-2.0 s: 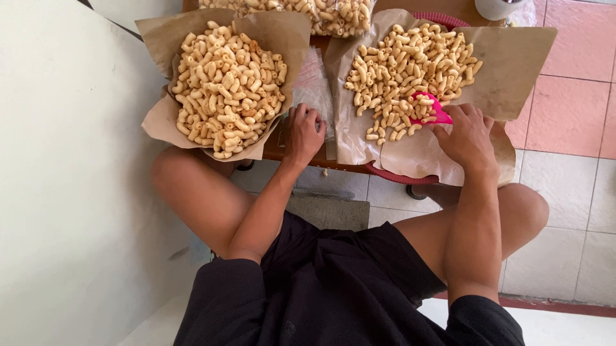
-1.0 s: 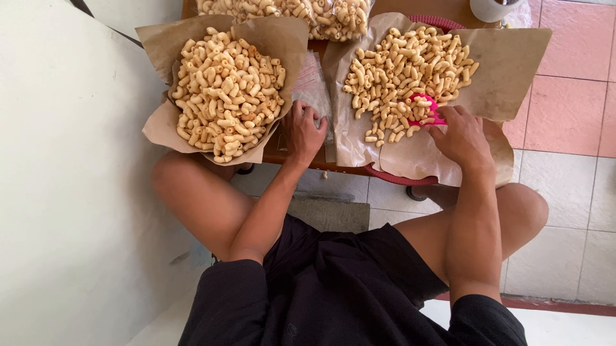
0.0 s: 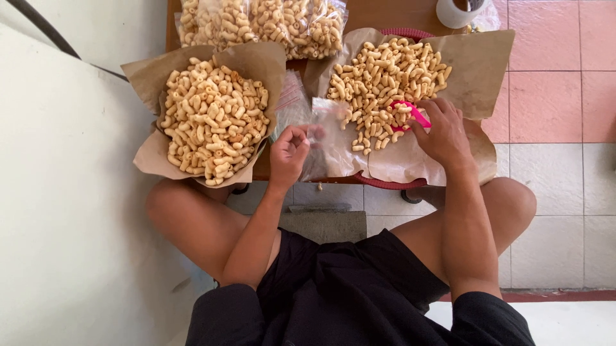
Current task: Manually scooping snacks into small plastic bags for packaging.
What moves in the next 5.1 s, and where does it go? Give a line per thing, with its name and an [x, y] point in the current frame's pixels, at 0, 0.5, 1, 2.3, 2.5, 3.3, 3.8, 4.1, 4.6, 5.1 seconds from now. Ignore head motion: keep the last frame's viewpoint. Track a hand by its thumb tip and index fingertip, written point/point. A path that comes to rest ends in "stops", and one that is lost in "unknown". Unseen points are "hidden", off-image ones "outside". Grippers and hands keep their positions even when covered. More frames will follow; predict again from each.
small clear zip bag: [322, 133] [348, 164] [364, 134] [362, 135] [364, 124] [379, 115] [380, 117] [389, 98] [394, 110] [392, 108]
left hand: [311, 141]/[307, 144] [338, 156]/[334, 158] [334, 145]/[333, 143] [323, 139]/[330, 135] [315, 134]/[309, 122] [378, 117]/[376, 116] [366, 128]/[366, 115] [369, 119]/[352, 102] [363, 122]/[358, 114] [363, 122]/[359, 113]
right hand: [412, 124]/[416, 104] [371, 138]/[368, 138] [391, 118]/[389, 114] [393, 122]/[389, 113] [397, 118]/[398, 109] [388, 121]/[392, 121] [397, 112]/[398, 111] [421, 102]/[422, 102] [428, 103]/[429, 103] [434, 102]/[431, 103]

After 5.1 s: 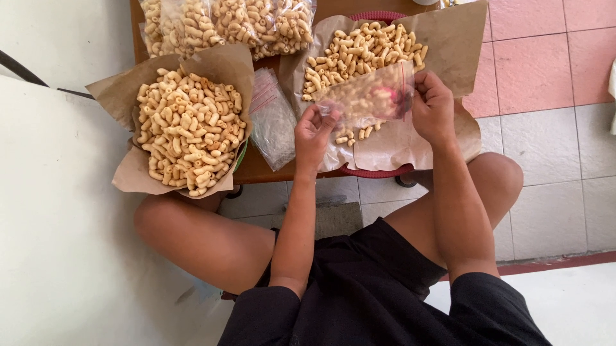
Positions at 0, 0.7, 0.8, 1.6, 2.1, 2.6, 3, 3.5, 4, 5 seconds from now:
pink plastic scoop: [393, 100] [393, 100] [393, 100] [393, 100] [393, 100] [393, 104] [386, 90] [412, 106] [385, 109] [364, 90]
small clear zip bag: [366, 96] [369, 95] [370, 95] [364, 119] [338, 138] [330, 141] [328, 139] [326, 140] [328, 140] [325, 131]
left hand: [337, 114]/[333, 105] [339, 121]/[334, 113] [339, 121]/[336, 114] [371, 140]/[358, 91] [344, 156]/[331, 118] [343, 153]/[320, 119] [341, 149]/[318, 121] [340, 153]/[316, 121] [341, 154]/[318, 122] [343, 139]/[317, 113]
right hand: [408, 84]/[405, 86] [409, 84]/[410, 87] [410, 83]/[411, 87] [368, 109]/[368, 105] [350, 125]/[347, 121] [417, 119]/[419, 103] [411, 96]/[411, 86] [439, 115]/[437, 110] [405, 118]/[407, 115] [396, 98]/[397, 96]

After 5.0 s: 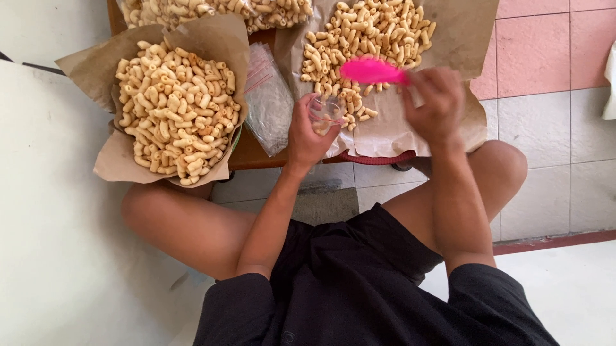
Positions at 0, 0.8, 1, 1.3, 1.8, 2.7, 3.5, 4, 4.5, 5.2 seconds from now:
pink plastic scoop: [375, 72] [376, 101] [376, 94] [348, 104] [363, 86] [445, 52] [446, 52] [444, 54] [441, 55] [424, 81]
small clear zip bag: [325, 115] [316, 130] [325, 126] stops
left hand: [345, 124]/[317, 95] [334, 131]/[309, 104] [342, 136]/[315, 105] [343, 131]/[317, 100] stops
right hand: [403, 80]/[404, 78] [396, 106]/[398, 104] [400, 104]/[398, 97] [375, 109]/[368, 99] [386, 91]/[384, 84] [459, 75]/[465, 63] [459, 77]/[464, 64] [457, 77]/[462, 65] [454, 78]/[459, 65] [439, 99]/[441, 98]

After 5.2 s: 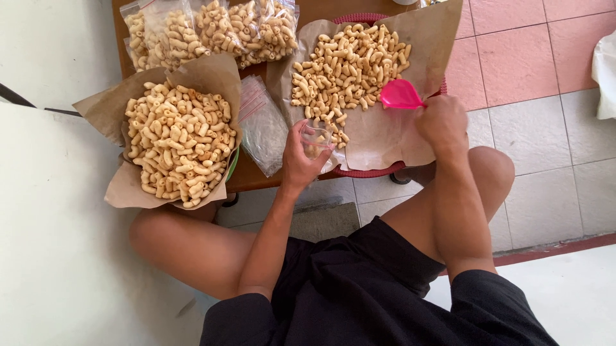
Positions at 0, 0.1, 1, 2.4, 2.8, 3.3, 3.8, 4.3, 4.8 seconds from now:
pink plastic scoop: [404, 96] [393, 99] [395, 95] [358, 101] [336, 119] [399, 66] [415, 60] [423, 78] [387, 92]
right hand: [423, 111]/[424, 110] [412, 112]/[414, 111] [413, 109]/[414, 108] [381, 111]/[378, 102] [362, 120]/[358, 115] [421, 84]/[421, 73] [434, 82]/[437, 70] [438, 95]/[437, 78] [405, 104]/[405, 98]

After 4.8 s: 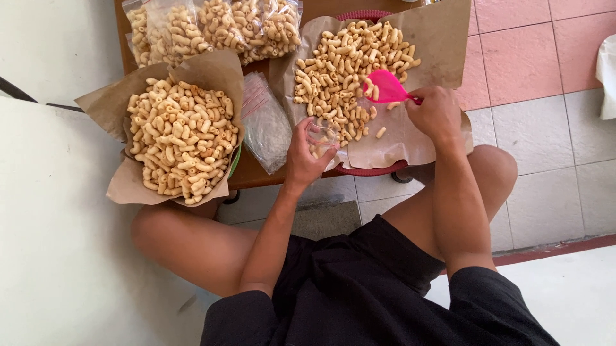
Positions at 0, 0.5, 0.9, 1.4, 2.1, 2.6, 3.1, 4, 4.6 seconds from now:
pink plastic scoop: [390, 89] [360, 98] [426, 90] [384, 102] [405, 89] [384, 135] [364, 104] [374, 127] [364, 98]
right hand: [408, 102]/[408, 95] [386, 104]/[382, 97] [446, 103]/[446, 100] [408, 111]/[407, 105] [425, 100]/[429, 98] [406, 136]/[409, 138] [390, 113]/[389, 106] [397, 129]/[399, 130] [389, 109]/[387, 100]

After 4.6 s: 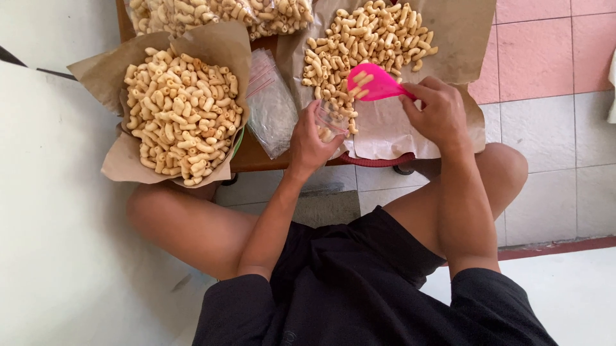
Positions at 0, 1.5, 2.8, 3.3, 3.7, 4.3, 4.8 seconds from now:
pink plastic scoop: [377, 85] [368, 91] [392, 66] [452, 45] [454, 55] [463, 65] [425, 76]
right hand: [403, 98]/[402, 88] [393, 101]/[392, 92] [414, 82]/[417, 74] [469, 69]/[473, 57] [472, 77]/[473, 71] [478, 86]/[479, 79] [438, 90]/[444, 90]

